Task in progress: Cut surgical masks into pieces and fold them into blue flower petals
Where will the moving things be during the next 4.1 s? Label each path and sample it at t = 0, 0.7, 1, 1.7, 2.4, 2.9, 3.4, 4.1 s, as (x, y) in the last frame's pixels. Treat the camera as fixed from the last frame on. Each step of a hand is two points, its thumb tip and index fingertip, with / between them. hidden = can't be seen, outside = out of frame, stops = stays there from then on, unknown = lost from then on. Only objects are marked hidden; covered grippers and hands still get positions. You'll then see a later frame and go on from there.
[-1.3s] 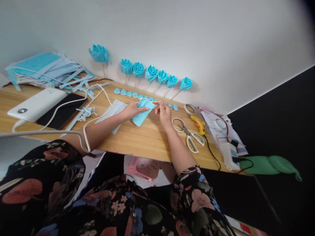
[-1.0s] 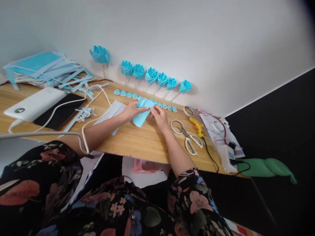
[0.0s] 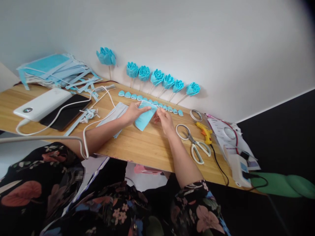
blue surgical mask piece: (146, 115) (150, 121) (154, 118) (159, 117) (160, 122) (154, 120) (149, 125) (148, 106)
left hand: (153, 107)/(149, 108) (156, 114)/(149, 117) (156, 117)/(151, 118) (155, 118)/(149, 119) (156, 127)/(149, 127) (156, 112)/(156, 111) (157, 115)/(152, 117) (147, 97)/(147, 100)
right hand: (157, 108)/(153, 115) (158, 109)/(156, 109) (164, 106)/(162, 110) (170, 104)/(168, 109) (168, 106)/(165, 109) (159, 109)/(157, 112) (153, 111)/(152, 111) (143, 118)/(153, 124)

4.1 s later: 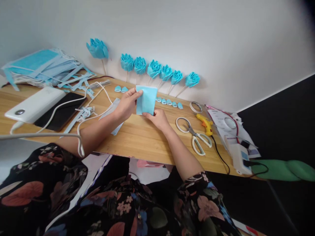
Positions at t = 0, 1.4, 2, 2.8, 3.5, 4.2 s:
blue surgical mask piece: (146, 100) (147, 115) (145, 111) (141, 102) (146, 110) (152, 111)
left hand: (145, 90)/(145, 94) (155, 107)/(151, 105) (152, 102)/(150, 103) (143, 93)/(141, 95) (151, 102)/(149, 102) (156, 114)/(154, 111)
right hand: (142, 113)/(153, 118) (156, 103)/(156, 108) (154, 103)/(154, 113) (135, 118)/(140, 125) (159, 99)/(155, 101) (161, 100)/(160, 104)

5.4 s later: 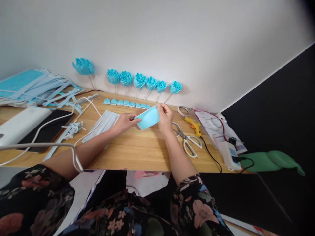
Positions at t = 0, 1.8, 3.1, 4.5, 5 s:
blue surgical mask piece: (149, 117) (130, 112) (137, 124) (150, 121) (140, 130)
left hand: (143, 119)/(137, 123) (130, 101)/(129, 105) (142, 114)/(140, 115) (144, 124)/(137, 126) (147, 121)/(145, 122)
right hand: (158, 104)/(157, 109) (129, 123)/(136, 128) (142, 112)/(144, 117) (157, 107)/(156, 112) (143, 116)/(142, 118)

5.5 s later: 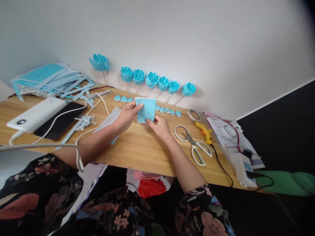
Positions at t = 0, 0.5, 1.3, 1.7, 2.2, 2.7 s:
blue surgical mask piece: (146, 110) (144, 116) (149, 126) (159, 121) (158, 124) (148, 123)
left hand: (145, 105)/(145, 108) (145, 107)/(142, 112) (154, 123)/(151, 122) (155, 125)/(147, 125) (155, 128)/(148, 127) (152, 117)/(149, 117)
right hand: (146, 120)/(148, 122) (152, 115)/(149, 122) (156, 112)/(158, 120) (169, 108)/(168, 115) (166, 109)/(164, 114) (157, 112)/(154, 113)

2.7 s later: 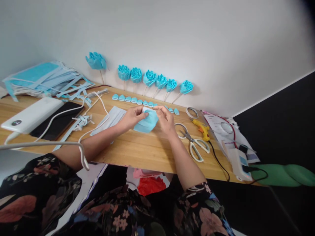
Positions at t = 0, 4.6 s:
blue surgical mask piece: (147, 121) (148, 131)
right hand: (156, 110)/(152, 111) (147, 119)/(148, 123)

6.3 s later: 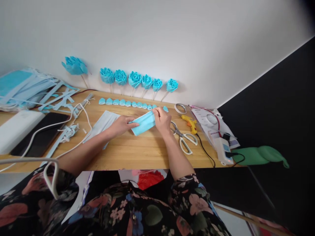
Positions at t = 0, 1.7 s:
blue surgical mask piece: (144, 123) (136, 114)
left hand: (140, 124)/(137, 126) (136, 105)/(133, 110)
right hand: (153, 108)/(152, 112) (139, 118)/(138, 123)

